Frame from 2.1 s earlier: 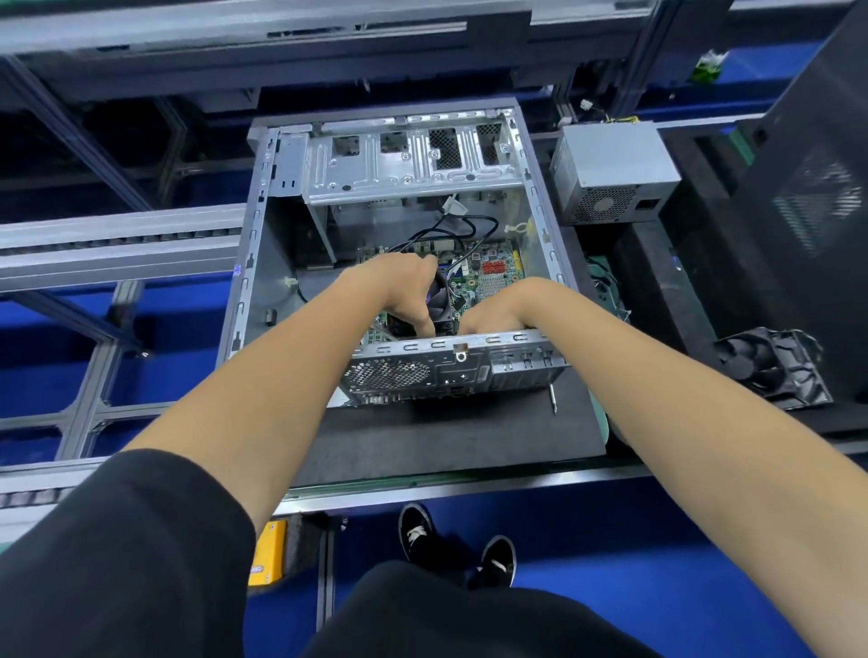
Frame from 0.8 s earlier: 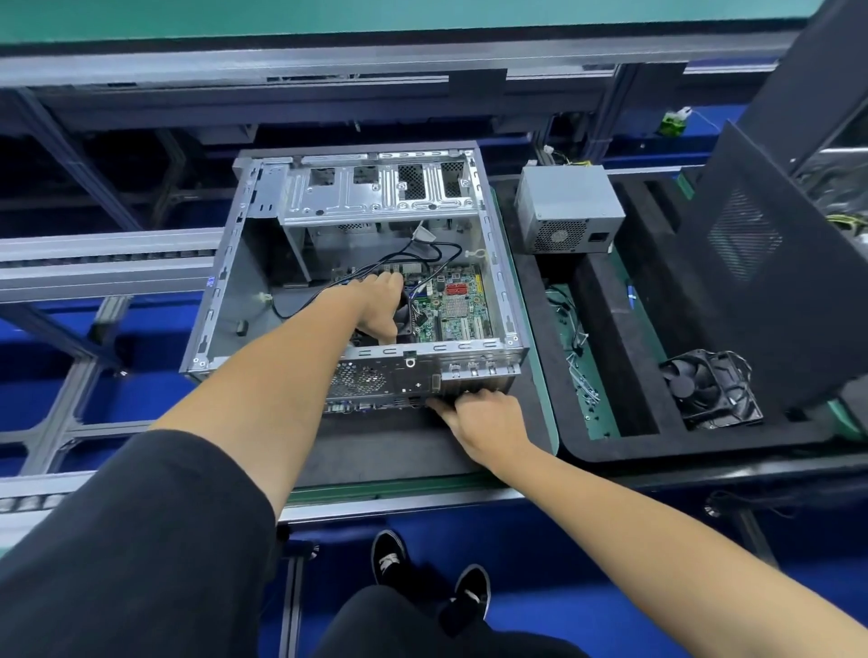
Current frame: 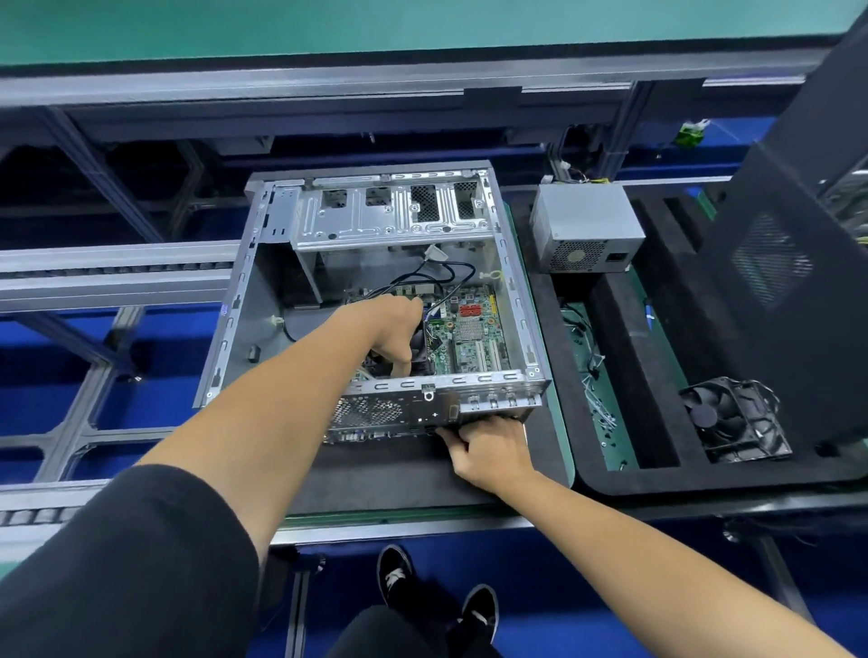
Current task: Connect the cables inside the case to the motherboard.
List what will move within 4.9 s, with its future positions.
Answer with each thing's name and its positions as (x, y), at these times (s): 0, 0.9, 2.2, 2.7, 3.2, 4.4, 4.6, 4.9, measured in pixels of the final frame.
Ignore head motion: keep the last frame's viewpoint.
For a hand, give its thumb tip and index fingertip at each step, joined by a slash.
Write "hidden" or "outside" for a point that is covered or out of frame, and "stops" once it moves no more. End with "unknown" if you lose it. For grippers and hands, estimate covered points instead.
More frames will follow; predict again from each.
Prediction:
green motherboard with CPU fan: (441, 339) (440, 339) (435, 368) stops
black cable bundle with white tag: (423, 277) (423, 277) (412, 280) (400, 272) (397, 270) (443, 290) (463, 291) (484, 293)
left hand: (404, 377)/(406, 325) (410, 378)/(409, 323) (395, 291)/(371, 294) (353, 279)/(363, 293) (347, 273)/(342, 284) (445, 299)/(432, 299) (479, 303)/(460, 299) (498, 310)/(480, 304)
right hand: (438, 424)/(465, 441) (437, 429)/(463, 450) (447, 292)/(440, 278) (444, 277)/(444, 281) (433, 301)/(422, 306) (460, 206)/(431, 212) (476, 210)/(455, 208) (476, 212)/(455, 215)

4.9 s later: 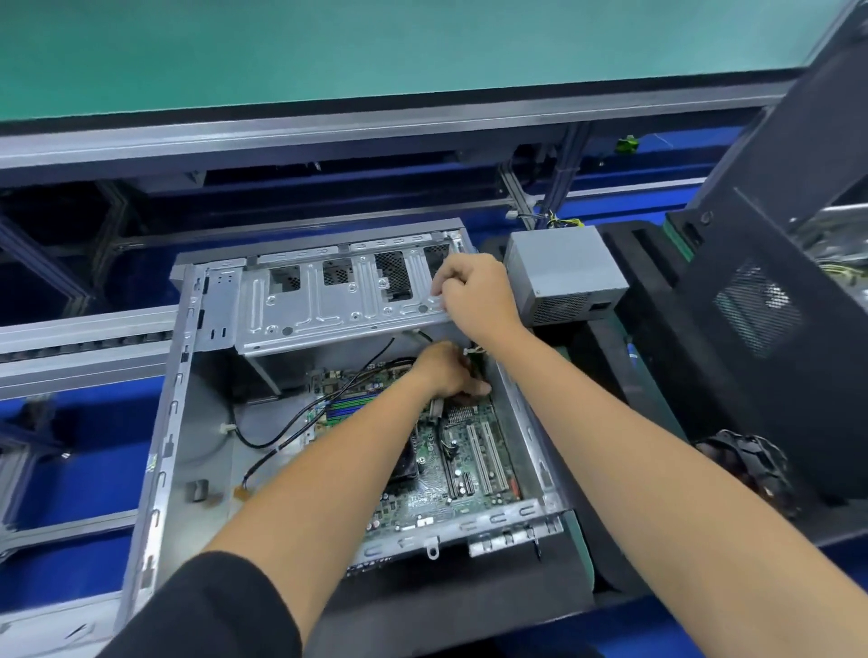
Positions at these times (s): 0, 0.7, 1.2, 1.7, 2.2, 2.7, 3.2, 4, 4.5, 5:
left hand: (488, 386)/(465, 376) (482, 381)/(475, 370) (488, 382)/(480, 365) (488, 380)/(478, 365) (486, 385)/(475, 359) (488, 379)/(477, 359) (482, 381)/(478, 364) (482, 378)/(471, 359) (489, 386)/(469, 373) (486, 375)/(474, 361)

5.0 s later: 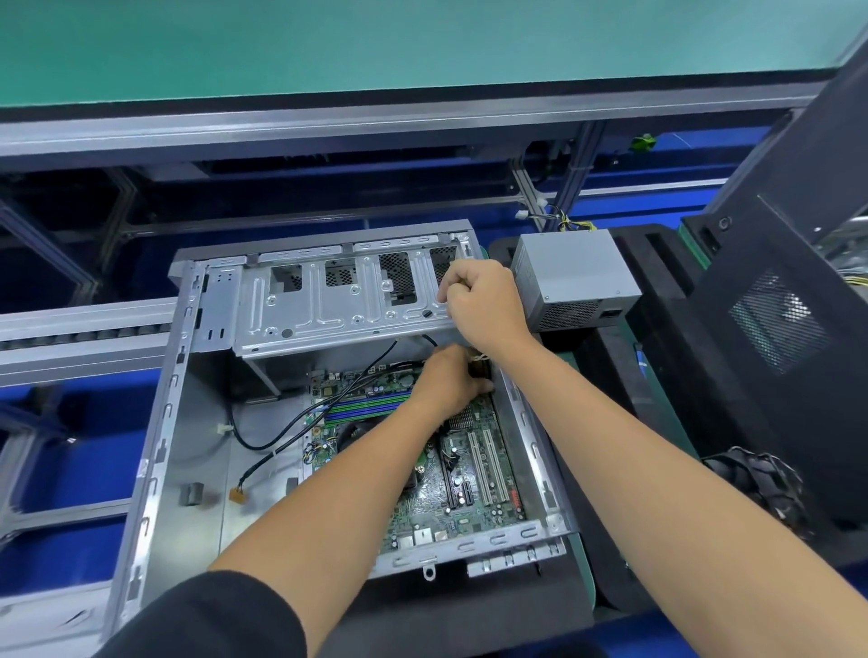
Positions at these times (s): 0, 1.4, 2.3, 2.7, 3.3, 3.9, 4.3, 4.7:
black cable bundle with white tag: (479, 368) (424, 353) (435, 363) (443, 355) (396, 358) stops
left hand: (489, 381)/(478, 366) (419, 368)/(422, 354) (445, 387)/(459, 384) (462, 360)/(466, 357) (449, 348)/(455, 355) (470, 358)/(463, 356) (469, 355)/(465, 354) (458, 358)/(461, 364)

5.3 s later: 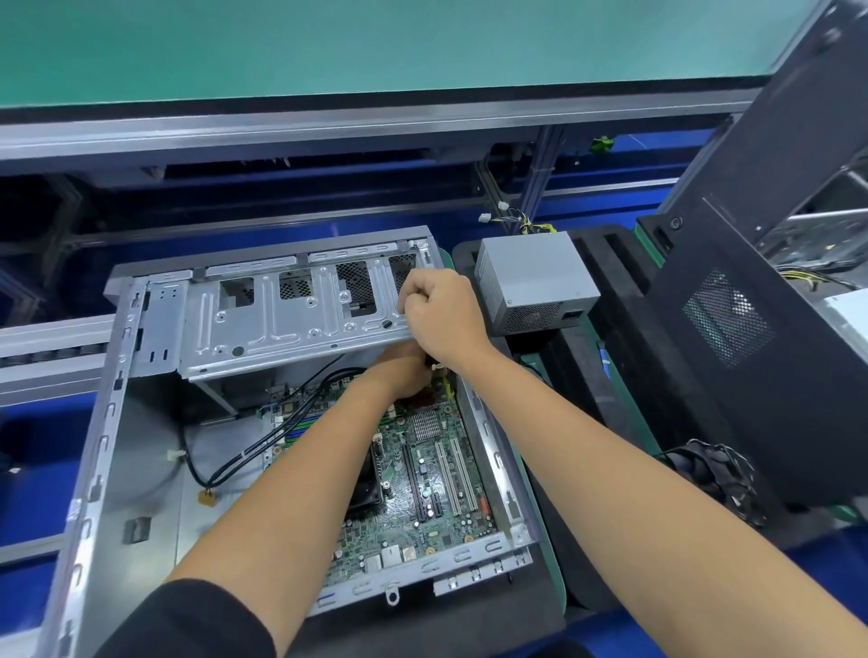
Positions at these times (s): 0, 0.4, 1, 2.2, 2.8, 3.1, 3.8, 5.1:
left hand: (418, 362)/(426, 367) (431, 365)/(427, 367) (432, 363)/(430, 367) (432, 361)/(429, 367) (427, 361)/(427, 369) (329, 375)/(329, 374) (285, 378)/(289, 386) (263, 397)/(249, 401)

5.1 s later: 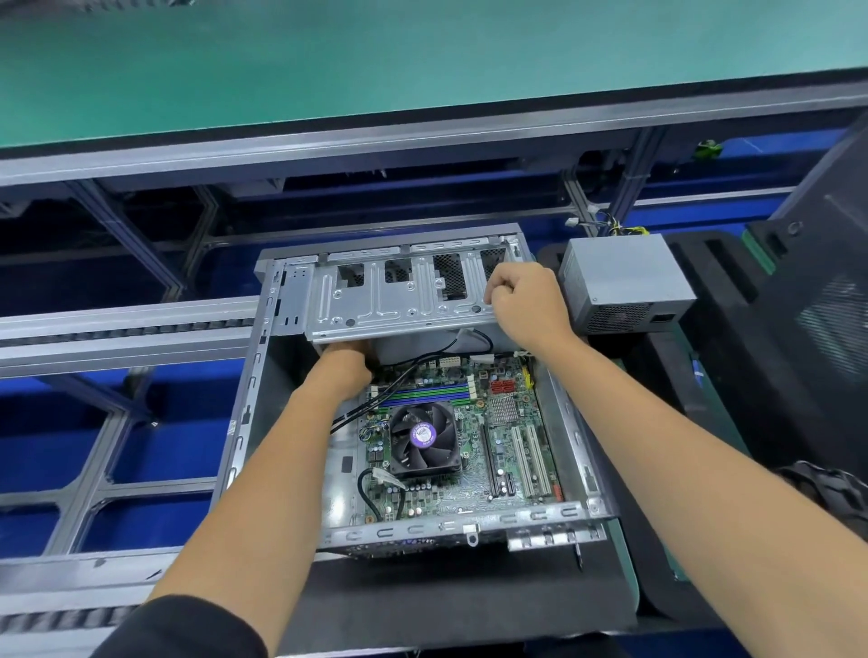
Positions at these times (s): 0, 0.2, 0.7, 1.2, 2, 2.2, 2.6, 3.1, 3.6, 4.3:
black cable with orange plug: (361, 410) (361, 410) (361, 410) (361, 410) (361, 410) (361, 410) (361, 410) (361, 410) (361, 410) (357, 392)
black cable bundle with white tag: (431, 353) (432, 352) (430, 354) (432, 355) (430, 355) (430, 356) (431, 355) (435, 354) (435, 353) (454, 340)
left hand: (362, 366)/(350, 370) (366, 366)/(356, 356) (367, 371)/(362, 357) (362, 373)/(369, 353) (363, 373)/(371, 361) (366, 373)/(377, 357) (364, 373)/(377, 354) (360, 373)/(381, 354) (340, 380)/(343, 377) (366, 369)/(370, 389)

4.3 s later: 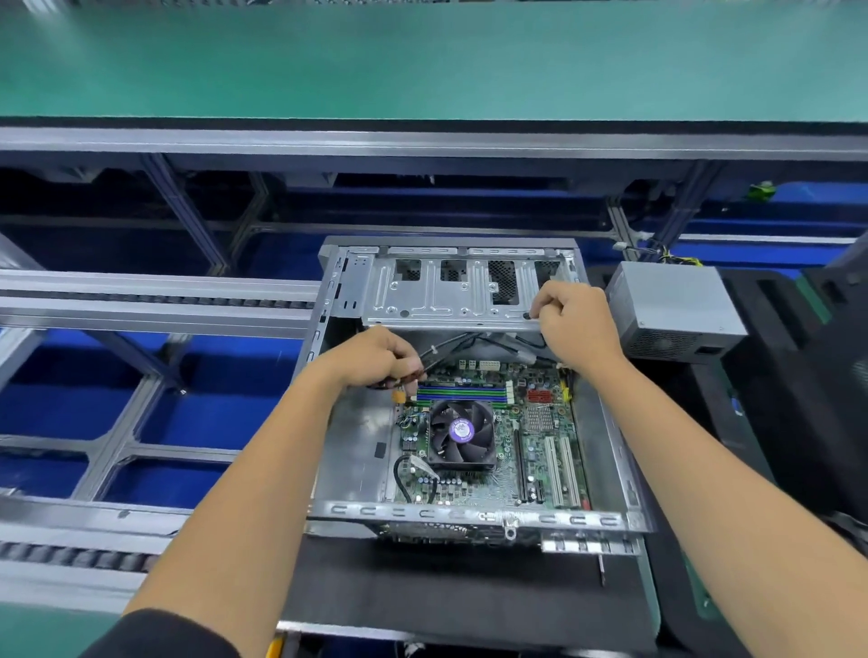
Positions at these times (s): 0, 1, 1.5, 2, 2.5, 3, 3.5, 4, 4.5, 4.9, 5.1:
black cable with orange plug: (404, 380) (425, 388) stops
left hand: (414, 359)/(417, 378) (591, 501)/(572, 478) (592, 511)/(577, 485) (591, 505)/(585, 469) (603, 493)/(587, 477) (596, 510)/(583, 475) (594, 507)/(581, 487) (583, 496)/(581, 494) (590, 502)/(577, 488) (583, 501)/(570, 487) (594, 500)/(580, 489)

